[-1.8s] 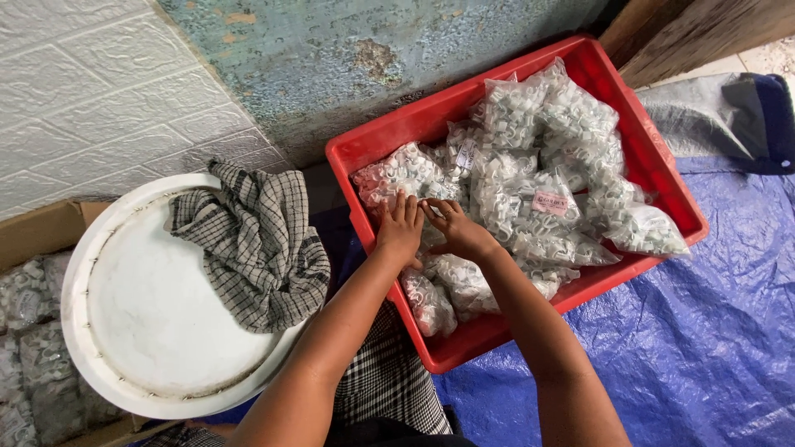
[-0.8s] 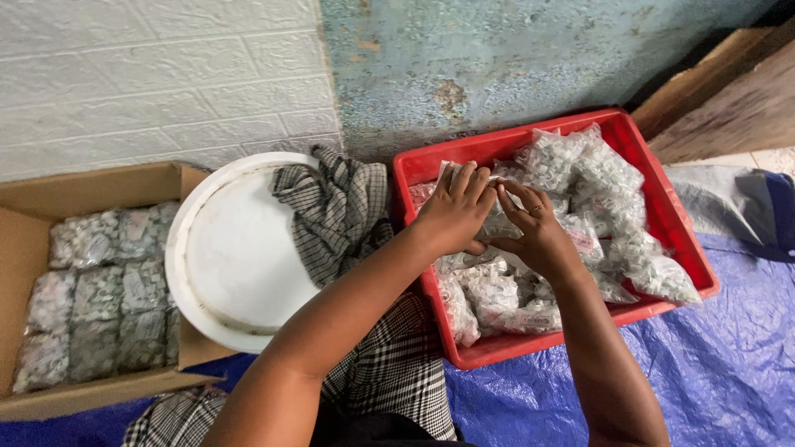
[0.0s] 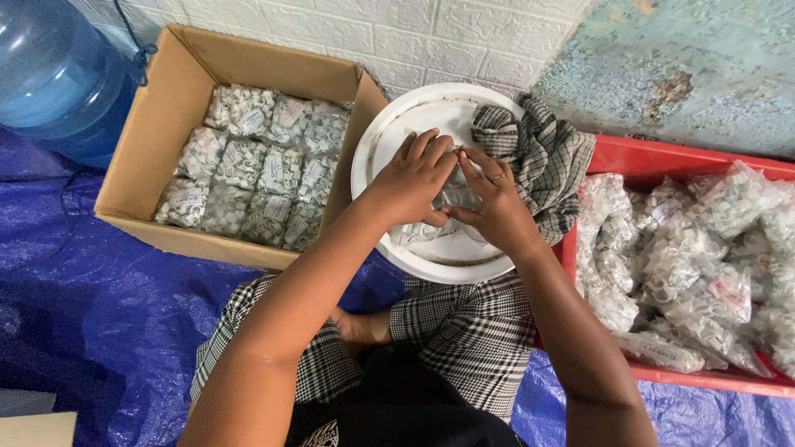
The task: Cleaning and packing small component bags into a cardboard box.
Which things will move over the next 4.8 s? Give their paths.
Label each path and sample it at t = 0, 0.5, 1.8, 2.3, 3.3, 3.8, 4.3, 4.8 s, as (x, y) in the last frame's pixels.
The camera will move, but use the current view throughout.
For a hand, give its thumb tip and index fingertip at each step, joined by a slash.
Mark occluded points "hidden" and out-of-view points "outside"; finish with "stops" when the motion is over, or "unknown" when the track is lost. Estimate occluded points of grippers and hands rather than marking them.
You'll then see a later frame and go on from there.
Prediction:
grey checkered cloth: (540, 155) (540, 155) (504, 165) (503, 173) (507, 173) (511, 163) (514, 161) (506, 177)
left hand: (438, 216)/(452, 162) (437, 227)/(451, 148) (451, 239)/(441, 163) (452, 237)/(431, 183) (452, 238)/(459, 155) (450, 236)/(470, 144) (451, 233)/(471, 140) (454, 242)/(463, 147)
right hand: (444, 209)/(462, 151) (459, 209)/(468, 154) (454, 204)/(464, 164) (454, 204)/(466, 169) (454, 207)/(457, 175) (458, 185)/(465, 155) (450, 194)/(472, 149) (456, 223)/(467, 175)

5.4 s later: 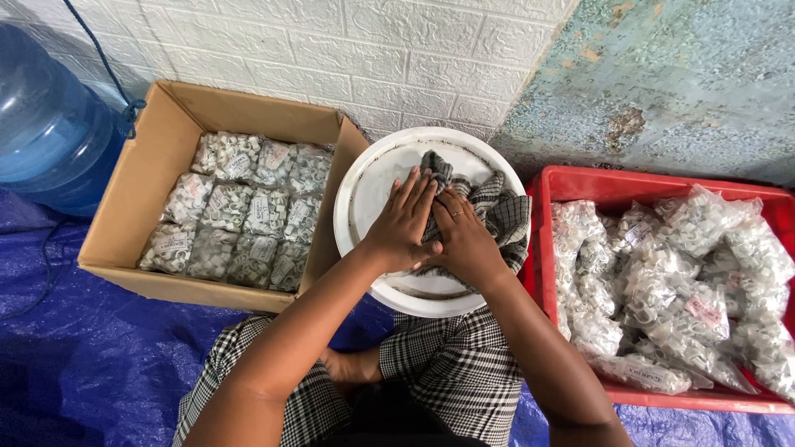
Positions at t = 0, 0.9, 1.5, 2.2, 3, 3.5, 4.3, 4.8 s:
clear bag of white clips: (425, 242) (440, 243) (440, 244) (429, 243) (433, 245) (415, 252) (437, 234) (442, 235)
grey checkered cloth: (478, 209) (460, 196) (455, 198) (461, 193) (474, 219) (465, 223) (479, 214) (463, 197)
left hand: (450, 256)/(436, 182) (449, 290)/(458, 215) (455, 282)/(458, 208) (454, 260)/(437, 180) (450, 287)/(453, 192) (425, 213)/(449, 178) (431, 231)/(426, 167) (461, 266)/(453, 199)
right hand: (415, 262)/(431, 203) (402, 214)/(398, 164) (400, 204)/(425, 163) (440, 204)/(454, 169) (439, 251)/(453, 212) (408, 263)/(447, 213) (441, 227)/(439, 212) (424, 199)/(420, 183)

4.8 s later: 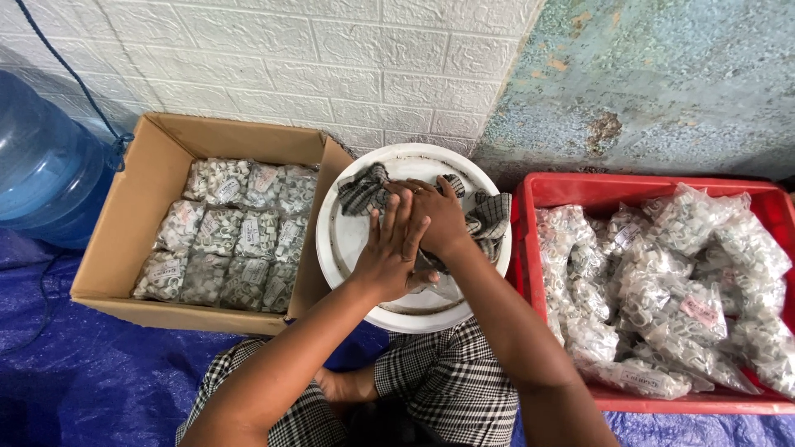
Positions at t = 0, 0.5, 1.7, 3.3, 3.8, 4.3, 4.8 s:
clear bag of white clips: (420, 251) (423, 255) (402, 274) (414, 259) (425, 253) (425, 244) (426, 252)
grey checkered cloth: (441, 211) (442, 209) (455, 229) (457, 221) (447, 204) (466, 207) (458, 215)
left hand: (440, 281)/(427, 215) (443, 281)/(430, 216) (384, 212)/(399, 184) (409, 225)/(398, 182) (451, 268)/(431, 210) (455, 267)/(408, 196) (455, 268)/(412, 202)
right hand: (403, 215)/(398, 200) (412, 212)/(404, 180) (373, 277)/(420, 213) (426, 232)/(422, 200) (410, 210)/(388, 187) (423, 215)/(415, 191) (429, 215)/(422, 183)

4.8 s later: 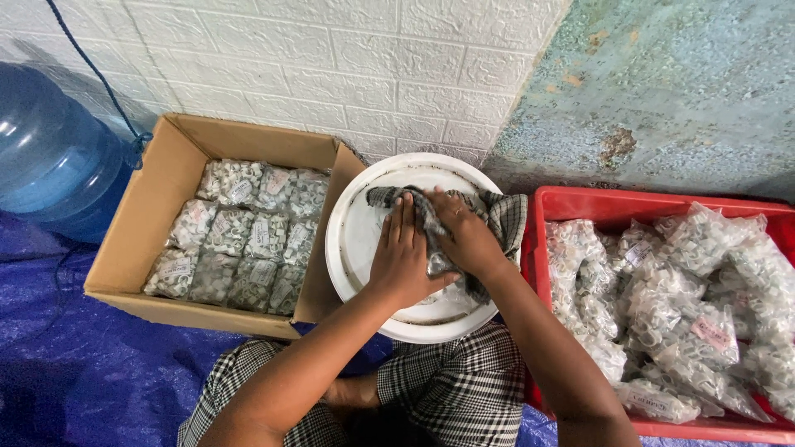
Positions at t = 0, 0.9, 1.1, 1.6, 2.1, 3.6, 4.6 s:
clear bag of white clips: (432, 261) (435, 257) (438, 260) (430, 258) (433, 253) (411, 264) (409, 263)
grey checkered cloth: (466, 226) (478, 223) (450, 215) (457, 220) (477, 216) (476, 250) (482, 247)
left hand: (460, 279)/(420, 211) (455, 285)/(426, 208) (451, 288)/(442, 222) (448, 284)/(436, 217) (448, 283)/(429, 207) (385, 211)/(408, 195) (386, 208)/(416, 201)
right hand: (437, 224)/(431, 192) (435, 232)/(430, 208) (414, 233)/(406, 218) (425, 240)/(417, 228) (428, 227)/(432, 213) (412, 293)/(436, 311) (445, 294)/(443, 280)

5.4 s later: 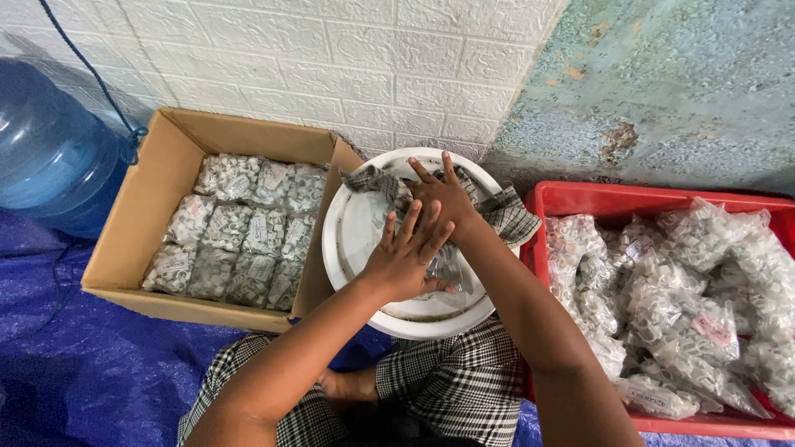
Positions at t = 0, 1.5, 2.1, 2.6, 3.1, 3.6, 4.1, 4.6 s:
clear bag of white clips: (437, 261) (430, 248) (413, 249) (421, 247) (418, 249) (418, 220) (414, 241) (414, 224)
grey checkered cloth: (460, 209) (473, 235) (490, 221) stops
left hand: (454, 293)/(450, 221) (447, 263)/(418, 209) (416, 292)/(414, 201) (412, 294)/(413, 202) (416, 284)/(417, 206) (412, 245)/(415, 185) (409, 226)/(420, 197) (406, 219)/(407, 212)
right hand: (409, 209)/(404, 191) (468, 231)/(486, 185) (413, 260)/(416, 190) (450, 309)/(440, 207) (422, 289)/(427, 197) (430, 248)/(426, 170) (424, 236)/(431, 197) (426, 232)/(425, 221)

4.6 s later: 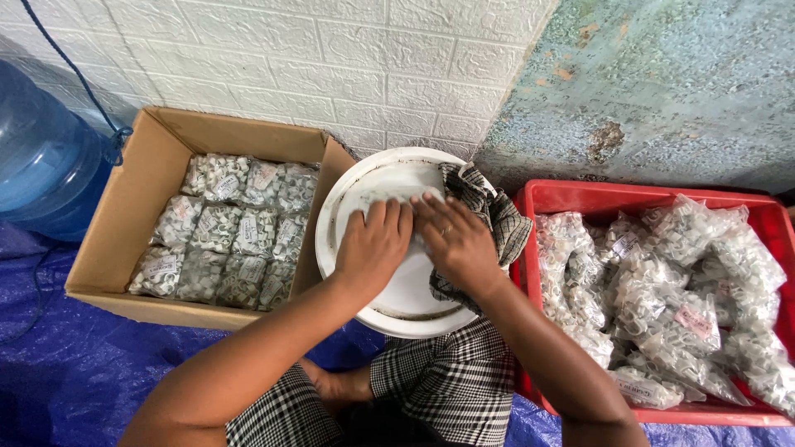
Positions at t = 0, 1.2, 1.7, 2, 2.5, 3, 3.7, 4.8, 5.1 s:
clear bag of white clips: (407, 223) (411, 239) (398, 235) (403, 238) (403, 249) (408, 247) (421, 253) (406, 254) (411, 261)
grey checkered cloth: (487, 223) (481, 240) (450, 234) (447, 229) (436, 229) (443, 213) (417, 211) (445, 230) (454, 224)
left hand: (400, 219)/(401, 211) (430, 277)/(422, 220) (421, 277)/(404, 216) (428, 281)/(403, 218) (414, 286)/(401, 216) (414, 250)/(395, 202) (429, 280)/(419, 225) (423, 273)/(398, 199) (406, 233)/(403, 201)
right hand: (419, 231)/(418, 220) (451, 250)/(451, 221) (409, 230)/(414, 197) (419, 242)/(416, 212) (412, 257)/(408, 224) (414, 222)/(410, 196) (388, 217)/(376, 197) (408, 238)/(409, 222) (413, 233)/(418, 210)

